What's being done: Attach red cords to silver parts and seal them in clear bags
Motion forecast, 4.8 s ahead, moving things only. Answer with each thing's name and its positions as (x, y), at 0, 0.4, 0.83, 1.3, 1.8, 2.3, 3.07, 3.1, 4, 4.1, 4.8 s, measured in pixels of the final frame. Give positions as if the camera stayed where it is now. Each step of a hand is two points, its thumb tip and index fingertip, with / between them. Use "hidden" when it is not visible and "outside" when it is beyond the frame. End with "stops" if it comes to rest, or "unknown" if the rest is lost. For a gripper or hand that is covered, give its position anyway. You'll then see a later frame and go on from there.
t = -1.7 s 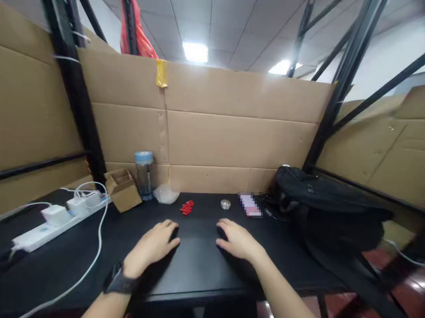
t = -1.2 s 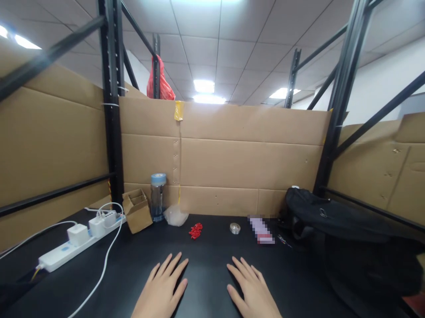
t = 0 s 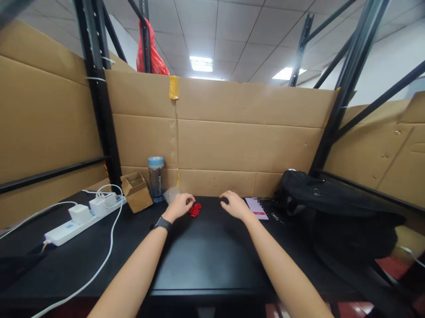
silver metal disc: (232, 207) (232, 207) (231, 207) (230, 205) (217, 201) (208, 205) (208, 204) (208, 205) (206, 204) (207, 204) (209, 210)
short red cord: hidden hidden hidden hidden (199, 201) (204, 206) (205, 208) (205, 208) (205, 206) (207, 205) (209, 210)
left hand: (192, 206)/(194, 205) (192, 214)/(192, 214) (192, 214)/(193, 214) (193, 214)/(193, 217) (198, 202)/(198, 202) (204, 207)/(206, 208) (205, 207)/(207, 207) (205, 207)/(207, 207) (203, 205)/(205, 206) (203, 205)/(205, 206) (206, 210)/(208, 208)
right hand: (221, 209)/(218, 204) (230, 209)/(228, 202) (231, 210)/(228, 205) (231, 210)/(228, 204) (216, 208)/(216, 199) (207, 212)/(208, 201) (208, 215)/(210, 200) (208, 215)/(209, 200) (209, 208)/(208, 207) (208, 208)/(207, 208) (211, 214)/(210, 216)

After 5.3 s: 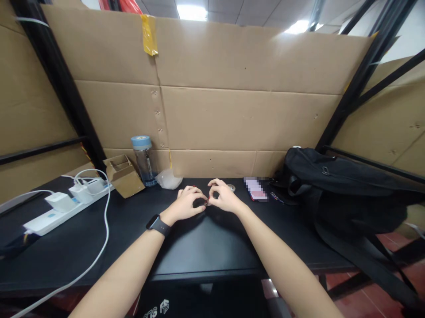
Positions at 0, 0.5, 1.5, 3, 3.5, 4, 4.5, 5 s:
silver metal disc: (207, 202) (210, 206) (219, 210) (219, 210) (219, 210) (219, 210) (217, 210) (211, 197)
short red cord: (207, 202) (214, 204) (222, 209) (222, 209) (222, 209) (219, 204) (216, 200) (213, 195)
silver metal disc: hidden hidden (229, 187) (203, 189) (203, 189) (204, 201) (203, 208) (205, 200)
short red cord: hidden hidden (197, 203) (200, 190) (203, 189) (206, 199) (205, 205) (203, 199)
left hand: (205, 207)/(208, 202) (212, 211)/(215, 201) (195, 203)/(195, 203) (200, 190)/(201, 192) (201, 190)/(202, 191) (205, 198)/(208, 196) (204, 205)/(204, 207) (202, 199)/(203, 201)
right hand: (210, 199)/(211, 200) (216, 201)/(217, 201) (231, 191)/(226, 184) (202, 198)/(207, 189) (205, 190)/(205, 191) (209, 197)/(209, 199) (216, 209)/(215, 203) (217, 195)/(215, 198)

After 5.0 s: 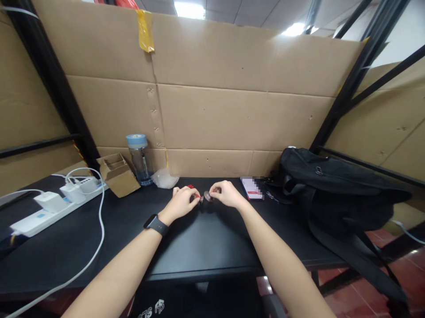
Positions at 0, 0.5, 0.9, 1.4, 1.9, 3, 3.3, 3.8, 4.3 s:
silver metal disc: (207, 196) (204, 187) (202, 190) (201, 192) (205, 192) (216, 184) (227, 179) (226, 199) (222, 200)
short red cord: (210, 194) (208, 186) (206, 187) (206, 189) hidden hidden hidden hidden hidden
silver metal disc: (201, 199) (198, 187) (200, 190) (200, 192) (203, 192) (215, 183) (226, 179) (225, 199) (221, 200)
short red cord: (199, 198) (196, 188) (196, 189) (197, 191) (197, 192) (209, 184) hidden hidden hidden
small clear plastic bag: hidden hidden hidden hidden hidden (186, 177) (214, 197) (212, 198) (210, 198)
left hand: (199, 198)/(199, 200) (198, 188)/(196, 188) (200, 191)/(199, 191) (199, 193)/(198, 192) (182, 184)/(183, 184) (188, 184)/(191, 177) (213, 207)/(218, 210) (215, 219)/(220, 209) (214, 218)/(219, 210)
right hand: (213, 195)/(212, 197) (208, 186)/(208, 187) (203, 190)/(203, 185) (201, 196)/(201, 189) (201, 193)/(205, 186) (211, 187)/(211, 179) (223, 183)/(222, 174) (229, 211)/(226, 205) (221, 212)/(221, 201)

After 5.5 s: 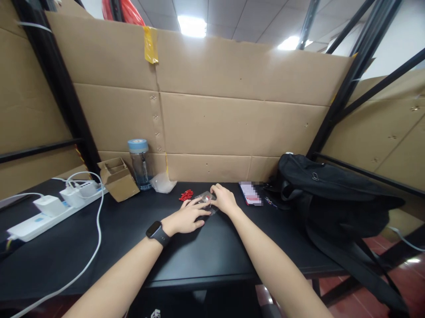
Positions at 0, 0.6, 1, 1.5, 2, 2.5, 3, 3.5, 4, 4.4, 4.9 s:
small clear plastic bag: (207, 202) (207, 203) (205, 198) (207, 197) (208, 208) (207, 207) (206, 201) (212, 184) (206, 184) stops
left hand: (202, 223)/(213, 215) (200, 206)/(203, 201) (198, 201)/(198, 202) (200, 200)/(197, 195) (201, 207)/(206, 207) (203, 209)/(205, 208) (202, 200)/(202, 202) (190, 194)/(192, 193) (182, 200)/(185, 200) (187, 202)/(188, 206) (203, 214)/(204, 216)
right hand: (209, 201)/(212, 194) (217, 203)/(213, 199) (212, 201)/(213, 201) (214, 199)/(214, 192) (215, 209)/(209, 207) (212, 209)/(209, 208) (209, 205)/(207, 200) (215, 188)/(215, 183) (214, 183)/(214, 179) (224, 196)/(222, 187) (224, 196)/(222, 192)

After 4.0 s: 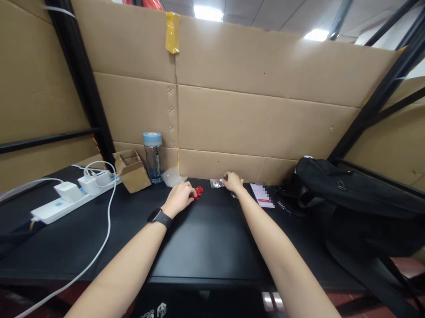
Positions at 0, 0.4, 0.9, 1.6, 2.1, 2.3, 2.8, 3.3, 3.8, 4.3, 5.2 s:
silver metal disc: hidden (235, 192) (237, 192) (231, 192) (218, 194) (217, 194) (216, 194) (215, 194) (216, 196) (224, 206) (227, 215)
short red cord: hidden hidden (216, 213) (211, 200) (213, 194) (212, 193) (212, 193) (211, 195) (214, 196) (225, 203) (227, 211)
left hand: (193, 197)/(196, 197) (198, 200)/(199, 203) (215, 214)/(215, 216) (214, 200)/(213, 201) (211, 194)/(211, 195) (212, 195)/(212, 193) (211, 194)/(213, 195) (211, 195)/(212, 196) (213, 197)/(213, 198) (200, 193)/(204, 192) (194, 193)/(193, 193)
right hand: (225, 182)/(225, 177) (235, 196)/(234, 187) (236, 196)/(233, 192) (229, 198)/(227, 191) (218, 202)/(219, 189) (217, 203)/(219, 189) (217, 204)/(218, 189) (214, 203)/(217, 191) (217, 199)/(216, 201) (228, 203)/(228, 204) (238, 197)/(234, 192)

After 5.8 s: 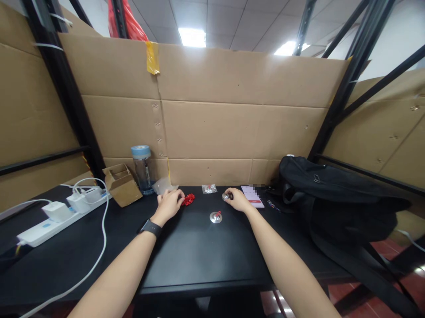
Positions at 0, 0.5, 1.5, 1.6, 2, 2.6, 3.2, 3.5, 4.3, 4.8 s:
silver metal disc: (226, 196) (225, 193) (202, 200) (202, 200) (201, 199) (201, 199) (201, 196) (200, 197) (199, 199) (203, 202)
short red cord: hidden (187, 199) (200, 201) (200, 200) (200, 200) (199, 199) (200, 198) (200, 198) (199, 198) (204, 200)
left hand: (183, 198)/(183, 199) (188, 198)/(191, 196) (200, 201)/(200, 202) (200, 200)/(200, 203) (199, 200)/(200, 201) (198, 200)/(200, 200) (199, 199)/(199, 200) (200, 199)/(201, 199) (197, 199)/(199, 200) (200, 200)/(201, 201)
right hand: (227, 200)/(225, 195) (225, 198)/(223, 192) (204, 209)/(203, 194) (203, 209)/(203, 195) (203, 208)/(202, 194) (201, 207)/(203, 195) (205, 204)/(206, 190) (205, 205)/(206, 190) (203, 205)/(204, 198) (203, 203)/(202, 204)

